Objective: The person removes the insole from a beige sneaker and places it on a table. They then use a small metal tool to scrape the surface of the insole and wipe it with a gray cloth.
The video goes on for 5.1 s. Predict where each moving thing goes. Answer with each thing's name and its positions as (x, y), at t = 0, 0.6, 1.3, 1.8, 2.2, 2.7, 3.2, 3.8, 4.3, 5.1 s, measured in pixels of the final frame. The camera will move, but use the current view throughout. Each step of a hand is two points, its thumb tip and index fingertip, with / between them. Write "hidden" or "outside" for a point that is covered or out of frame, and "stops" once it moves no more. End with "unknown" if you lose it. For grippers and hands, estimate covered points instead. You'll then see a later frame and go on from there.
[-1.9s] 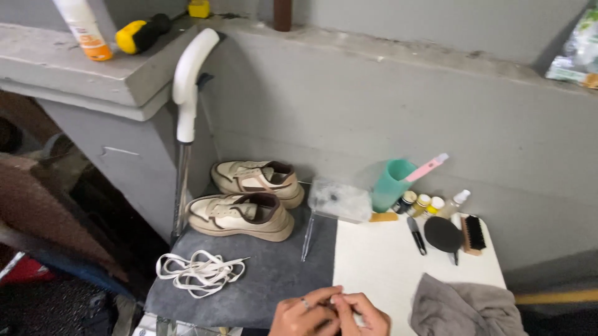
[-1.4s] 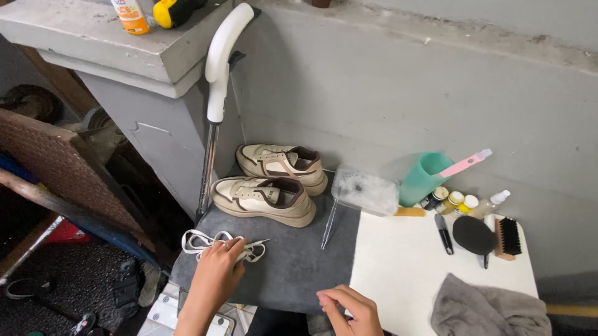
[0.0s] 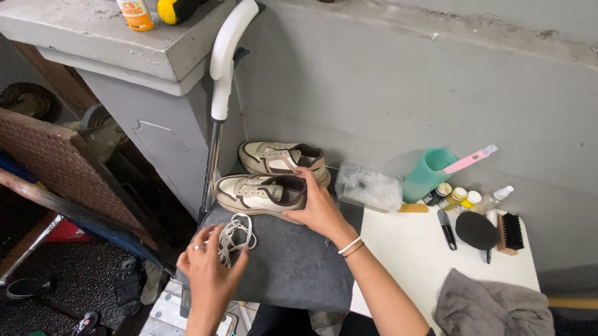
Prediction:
beige sneaker: (266, 196) (275, 188) (372, 243) (401, 280) (375, 272) (396, 260) (385, 266) (384, 263) (378, 269) (383, 274)
left hand: (248, 250)/(224, 223) (265, 260)/(255, 242) (293, 230)/(304, 232) (394, 293)/(385, 287) (354, 246)/(350, 258) (351, 263)/(360, 264) (356, 282)/(357, 260) (342, 274)/(332, 281) (350, 273)/(337, 255) (359, 267)/(350, 249)
right hand: (282, 215)/(296, 167) (293, 196)/(312, 169) (408, 239)/(414, 205) (395, 291)/(392, 245) (403, 330)/(429, 252) (398, 303)/(448, 256) (388, 301)/(430, 253) (397, 303)/(431, 254) (406, 293)/(399, 241) (405, 283)/(387, 265)

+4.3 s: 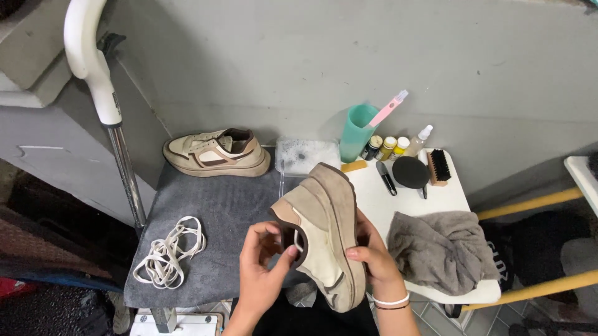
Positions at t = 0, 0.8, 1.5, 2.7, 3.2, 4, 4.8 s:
beige sneaker: (322, 235) (329, 238) (341, 236) (334, 238) (338, 204) (292, 205) (289, 213)
left hand: (295, 248)/(279, 234) (300, 240)/(289, 225) (306, 236)/(314, 223) (320, 221)/(311, 236) (296, 213)/(313, 205) (301, 226)/(300, 247) (300, 212)/(305, 225)
right hand: (349, 250)/(339, 203) (352, 240)/(336, 227) (353, 225)/(334, 225) (346, 279)/(338, 264) (346, 255)/(361, 204) (326, 240)/(343, 222) (313, 245)/(326, 236)

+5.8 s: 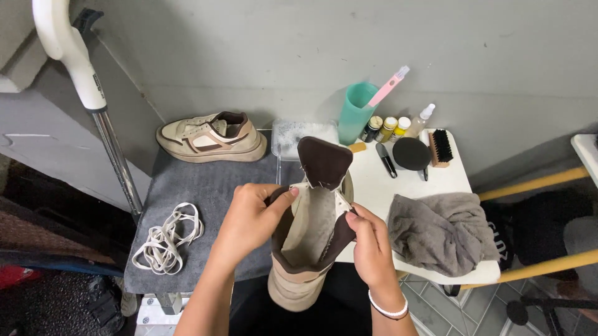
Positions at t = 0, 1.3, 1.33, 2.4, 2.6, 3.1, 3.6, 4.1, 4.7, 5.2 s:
beige sneaker: (310, 229) (321, 195) (322, 195) (309, 203) (310, 208) (311, 212) (305, 216) (297, 218) (297, 220) (300, 211)
off-white insole: (313, 227) hidden hidden (340, 233) (349, 224) (356, 222) (364, 228) (405, 185) (423, 196) (348, 248)
left hand: (296, 192)/(262, 211) (307, 193)/(305, 203) (307, 193)/(307, 202) (303, 197)/(302, 195) (302, 196)/(302, 191) (305, 196)/(304, 192) (299, 195)/(297, 192) (279, 196)/(283, 198) (284, 193)/(277, 210) (289, 187)/(288, 189)
right hand: (351, 218)/(360, 233) (317, 243)/(296, 238) (318, 243)/(296, 238) (342, 230)/(333, 229) (349, 228)/(341, 223) (353, 230)/(346, 221) (382, 242)/(371, 222) (444, 176)/(440, 183) (458, 185)/(464, 182) (344, 220)/(330, 222)

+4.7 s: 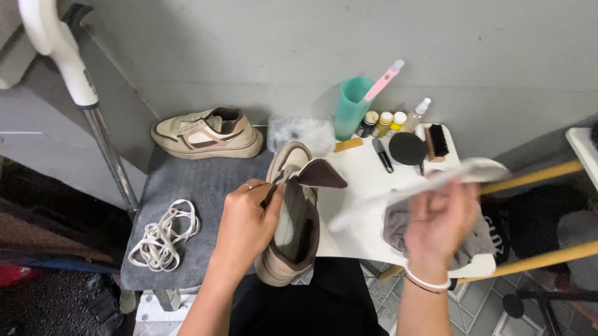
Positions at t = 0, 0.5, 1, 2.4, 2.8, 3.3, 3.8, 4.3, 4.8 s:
beige sneaker: (292, 215) (296, 206) (291, 191) (287, 173) (296, 192) (304, 202) (266, 184) (219, 190) (205, 181)
off-white insole: (418, 190) (342, 242) (343, 212) (341, 253) (352, 276) (348, 282) (322, 252) (292, 223) (267, 202)
left hand: (279, 189)/(272, 205) (284, 182)/(283, 184) (281, 183)/(280, 179) (259, 166)/(266, 167) (265, 173)/(268, 174) (268, 189)/(266, 188) (242, 207)/(221, 178) (207, 216)/(186, 197) (192, 198)/(158, 186)
right hand: (453, 179)/(458, 176) (338, 214)/(324, 217) (347, 200)/(338, 206) (350, 225)/(341, 224) (361, 245)/(346, 253) (352, 252)/(341, 260) (335, 231)/(327, 225) (297, 191)/(294, 176) (258, 159)/(276, 151)

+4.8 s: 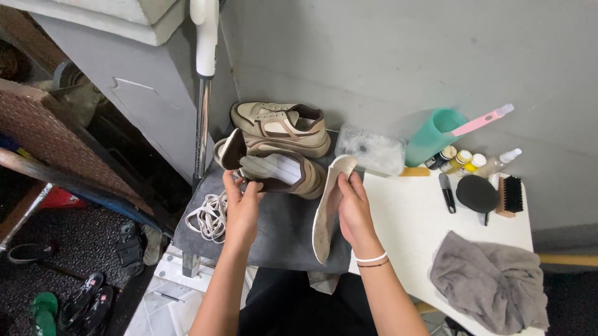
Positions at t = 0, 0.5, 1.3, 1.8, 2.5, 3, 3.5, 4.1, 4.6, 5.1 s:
beige sneaker: (273, 170) (263, 161) stops
off-white insole: (330, 207) (320, 201) (359, 225) (375, 228) (378, 232) (375, 234) (369, 229) (353, 231) (353, 240) (358, 238)
left hand: (262, 184)/(232, 162) (256, 176)/(231, 157) (320, 249)/(316, 228) (332, 239)/(334, 239) (368, 224)/(366, 230) (368, 221)/(371, 223) (361, 215)/(365, 218) (352, 209)/(352, 216) (354, 220)/(352, 216) (359, 221)/(351, 214)
right hand: (337, 164)/(349, 161) (326, 155)/(339, 156) (394, 215)/(396, 207) (424, 239)/(427, 222) (416, 236)/(418, 225) (416, 222)/(407, 222) (412, 241)/(403, 258) (422, 237)/(417, 232) (424, 214)/(438, 194) (424, 207)/(441, 207)

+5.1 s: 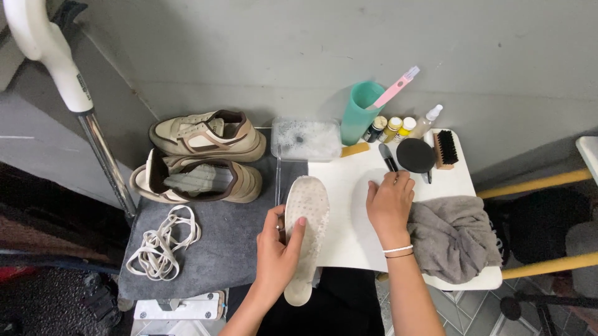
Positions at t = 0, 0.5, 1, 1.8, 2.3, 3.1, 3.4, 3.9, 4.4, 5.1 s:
off-white insole: (306, 238) (306, 240) (300, 246) (302, 251) (304, 252) (301, 234) (295, 233) stops
small black-handled metal snips: (390, 161) (380, 178) (385, 185) (372, 212) (371, 212) (359, 216) (358, 214) (347, 220) (397, 220) (419, 223)
small gray blade cap: (385, 151) (375, 168) (380, 175) (364, 202) (363, 203) (349, 200) (345, 202) (334, 209) (344, 186) (346, 184)
left hand: (303, 221)/(296, 215) (302, 223)/(295, 217) (287, 225)/(293, 212) (298, 229)/(297, 228) (295, 233)/(296, 232) (301, 212)/(294, 188) (304, 210)/(298, 188) (321, 205)/(326, 204) (344, 199)/(343, 182) (398, 232)/(397, 221)
right hand: (373, 182)/(387, 178) (376, 185)/(386, 184) (387, 193)/(386, 183) (367, 208)/(362, 219) (364, 209)/(356, 209) (353, 221)/(354, 211) (356, 222)/(357, 208) (350, 227)/(348, 214) (392, 227)/(398, 215) (414, 228)/(420, 214)

